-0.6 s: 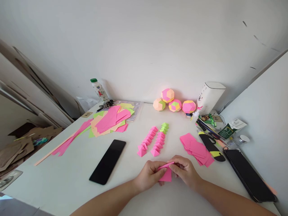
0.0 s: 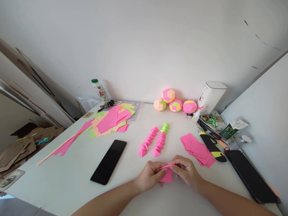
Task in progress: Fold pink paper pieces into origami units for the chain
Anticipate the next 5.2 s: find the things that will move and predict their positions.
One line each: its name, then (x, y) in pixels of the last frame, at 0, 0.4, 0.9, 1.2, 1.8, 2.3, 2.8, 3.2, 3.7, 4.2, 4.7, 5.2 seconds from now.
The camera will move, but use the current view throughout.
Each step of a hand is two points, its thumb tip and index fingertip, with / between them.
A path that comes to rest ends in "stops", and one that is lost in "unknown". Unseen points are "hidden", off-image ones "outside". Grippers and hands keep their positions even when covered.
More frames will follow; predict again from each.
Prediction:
small pink paper piece: (167, 173) (167, 174) (166, 173) (167, 173) (167, 173) (167, 175) (167, 175) (167, 175) (166, 174) (167, 179) (164, 171) (165, 175)
left hand: (168, 169)/(171, 176) (168, 169)/(171, 177) (169, 168)/(171, 176) (168, 168)/(170, 177) (169, 168)/(169, 174) (169, 168)/(166, 176) (168, 167)/(165, 171) (166, 168)/(161, 170) (164, 163)/(162, 166) (167, 174)/(164, 177) (164, 164)/(159, 167) (167, 168)/(164, 170)
right hand: (171, 165)/(169, 170) (171, 165)/(173, 169) (172, 164)/(174, 167) (173, 163)/(175, 169) (171, 165)/(171, 168) (169, 167)/(168, 171) (169, 167)/(167, 171) (169, 167)/(168, 171) (170, 166)/(169, 170) (171, 173)/(171, 177) (173, 163)/(174, 166) (169, 167)/(170, 174)

